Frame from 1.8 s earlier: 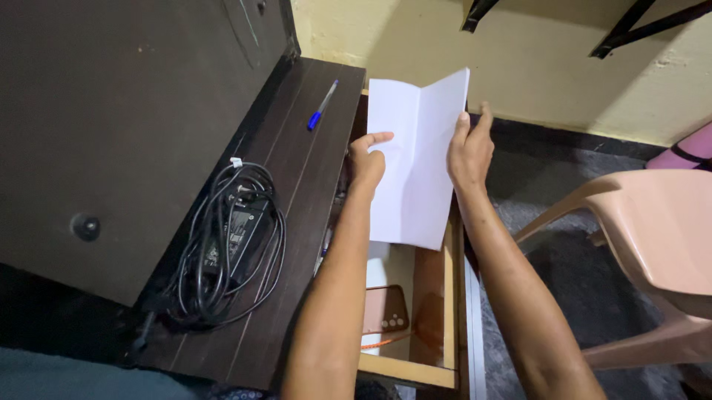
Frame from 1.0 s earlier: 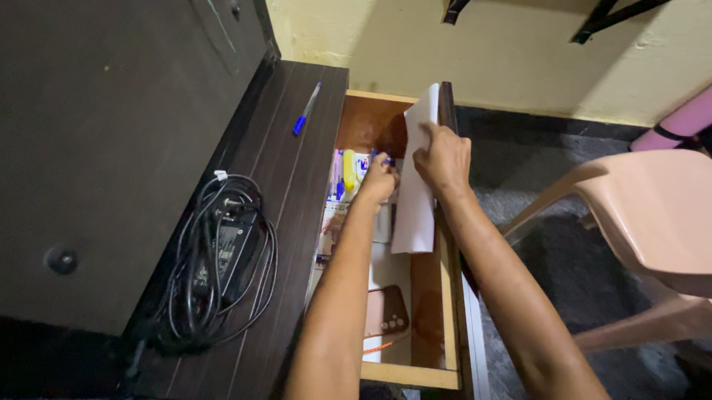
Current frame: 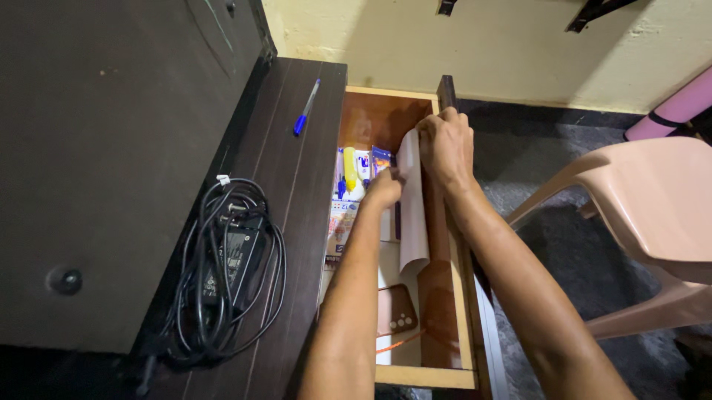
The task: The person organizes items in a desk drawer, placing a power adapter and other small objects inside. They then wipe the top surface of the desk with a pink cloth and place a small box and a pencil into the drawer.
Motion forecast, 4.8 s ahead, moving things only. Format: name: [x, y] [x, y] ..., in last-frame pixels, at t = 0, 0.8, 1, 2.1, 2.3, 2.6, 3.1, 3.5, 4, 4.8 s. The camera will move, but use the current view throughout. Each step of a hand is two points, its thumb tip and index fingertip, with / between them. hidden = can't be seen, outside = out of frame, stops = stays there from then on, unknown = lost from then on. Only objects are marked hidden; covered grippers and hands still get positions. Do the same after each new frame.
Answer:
white paper notebook: [413, 202] [411, 215] [411, 225] [380, 219] stops
blue-capped ballpoint pen: [307, 108] [307, 108] [313, 94] [381, 145] [381, 149] [359, 156] hidden hidden hidden hidden
left hand: [407, 174]/[399, 166] [381, 126]/[388, 121] [330, 113]/[322, 100] [330, 157]/[333, 142] [320, 157]/[323, 148] [320, 156]/[321, 148] [322, 148]/[322, 142] [331, 155]/[330, 146] stops
right hand: [423, 130]/[419, 128] [413, 139]/[406, 138] [394, 158]/[387, 153] [386, 163]/[386, 153] [381, 161]/[385, 155] [353, 165]/[358, 159] [333, 143]/[342, 145] [344, 188]/[349, 182] [366, 289]/[364, 282] [359, 284]/[347, 274]

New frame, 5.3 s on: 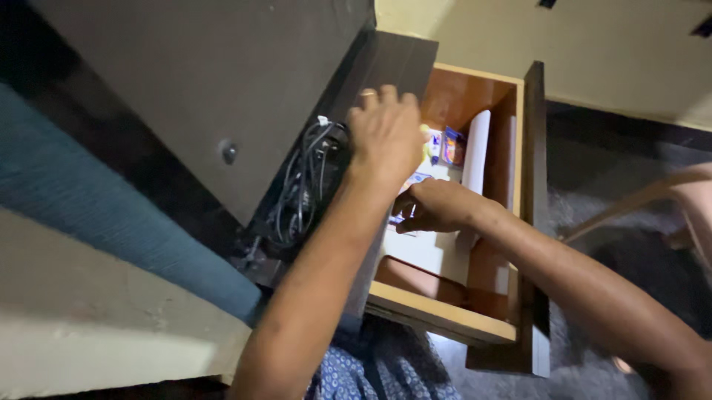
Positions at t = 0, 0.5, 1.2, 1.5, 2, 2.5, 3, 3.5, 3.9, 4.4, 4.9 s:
black power adapter with coiled cable: [309, 183] [324, 188] [340, 193] [354, 195] [381, 206] [514, 214] [499, 250] [496, 243] [485, 228] [469, 240] [444, 262]
DOMS colour pencil box: [409, 191] [430, 187] stops
left hand: [416, 139]/[401, 108] [348, 207]/[301, 149] [353, 213]/[318, 163] [354, 216]/[337, 169] [360, 224]/[366, 172] [482, 239]/[510, 169] [453, 260]/[497, 221] [446, 252]/[484, 216] [461, 243]/[470, 190] [433, 246]/[433, 241] [437, 261]/[441, 248]
right hand: [403, 232]/[395, 220] [398, 215]/[397, 208] [396, 204]/[399, 197] [403, 201]/[405, 194] [423, 195]/[423, 183] [502, 204]/[485, 190] [495, 202]/[478, 192] [499, 202]/[492, 194] [497, 187]/[491, 187] [493, 199]/[487, 194] [495, 201]/[487, 192]

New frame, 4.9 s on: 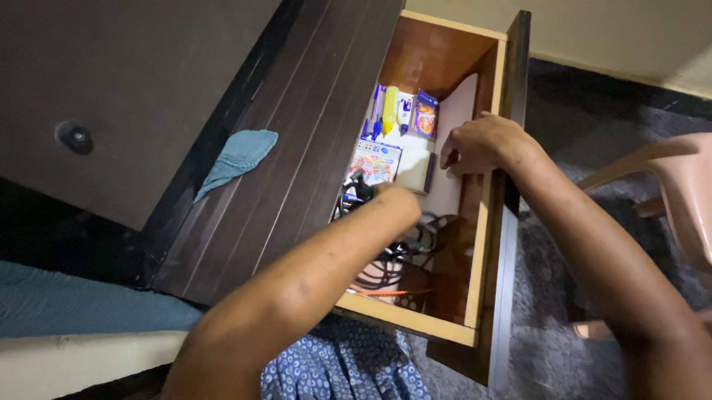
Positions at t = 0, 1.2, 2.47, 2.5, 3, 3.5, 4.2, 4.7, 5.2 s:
black power adapter with coiled cable: [395, 242] [395, 261] [375, 255] stops
left hand: [393, 239]/[400, 224] [395, 235]/[396, 233] [381, 89]/[377, 74] stops
right hand: [454, 177]/[447, 166] [453, 173]/[442, 161] [404, 132]/[396, 126] [400, 130]/[394, 123] [373, 129]/[370, 125] [416, 124]/[415, 124] [371, 131]/[367, 128] [381, 120]/[371, 117] [403, 116]/[386, 117]

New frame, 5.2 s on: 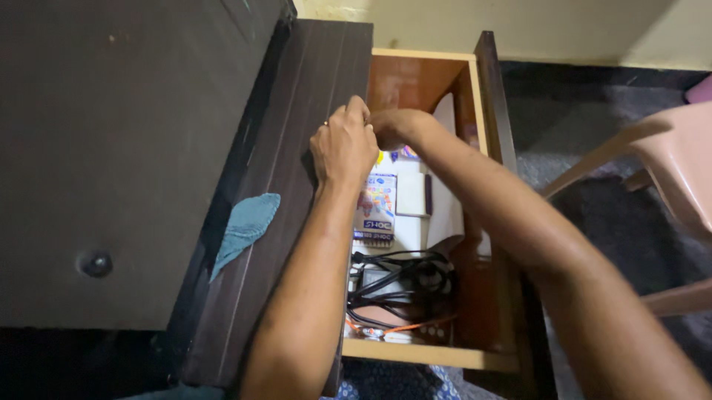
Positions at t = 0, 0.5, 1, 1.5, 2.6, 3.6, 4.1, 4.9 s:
small white box with dark edge: [413, 194] [414, 198] [414, 210] [426, 207] stops
left hand: [368, 127]/[363, 117] [368, 126]/[364, 117] [366, 126]/[363, 117] [366, 124]/[362, 113] [364, 119]/[364, 112] [370, 127]/[366, 111] [366, 140]/[370, 137] [369, 84]/[353, 47]
right hand: [386, 140]/[370, 144] [420, 182]/[417, 178] [423, 206]/[411, 198] [411, 168]/[389, 161] [478, 176]/[499, 121] [476, 166]/[506, 118] [479, 165]/[505, 109] [512, 117]/[520, 62]

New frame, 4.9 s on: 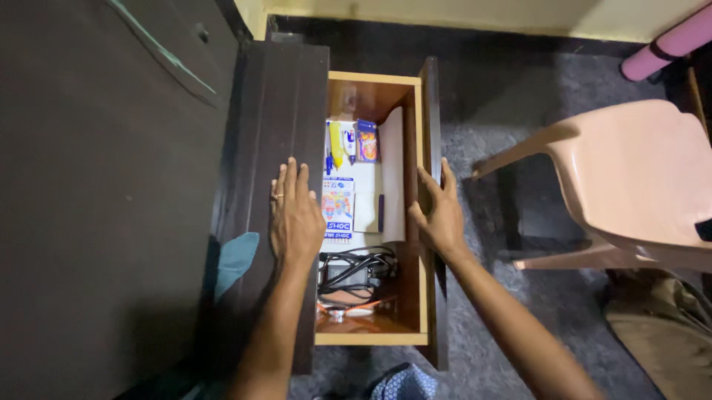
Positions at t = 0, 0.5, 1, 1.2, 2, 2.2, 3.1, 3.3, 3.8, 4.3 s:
DOMS colour pencil box: [337, 209] [337, 209] [345, 212] [347, 217] [359, 158] [361, 147] [359, 68] stops
left hand: [313, 195]/[300, 166] [329, 185]/[310, 133] [336, 136]/[311, 106] [336, 135]/[312, 105] [338, 132]/[312, 102] stops
right hand: [414, 208]/[422, 168] [412, 195]/[406, 174] [352, 181]/[343, 163] [333, 174]/[335, 164] [329, 165]/[335, 158] [333, 163]/[335, 160] [347, 149]/[345, 157] [344, 151]/[345, 157] [361, 121]/[363, 122] [362, 106]/[364, 111]

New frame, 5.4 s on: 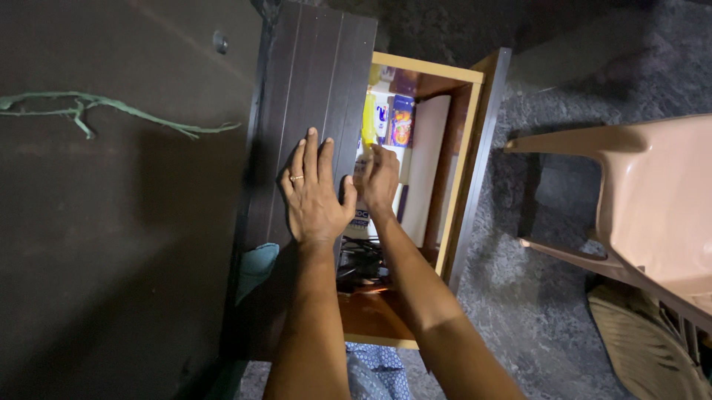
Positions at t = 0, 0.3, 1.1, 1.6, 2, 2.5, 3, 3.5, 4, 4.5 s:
small purple and orange box: [400, 121] [400, 121] [401, 119] [399, 131] [404, 143] stops
small white box with dark edge: hidden hidden hidden hidden [395, 199] [394, 205] [396, 195] [403, 212] stops
right hand: [372, 157]/[373, 145] [373, 157]/[381, 140] [376, 153]/[396, 124] [381, 161]/[393, 138] [381, 197]/[386, 175] [376, 228]/[384, 204] [371, 231]/[388, 198] [448, 221]/[441, 196] [485, 205]/[493, 179] [469, 206]/[479, 178]

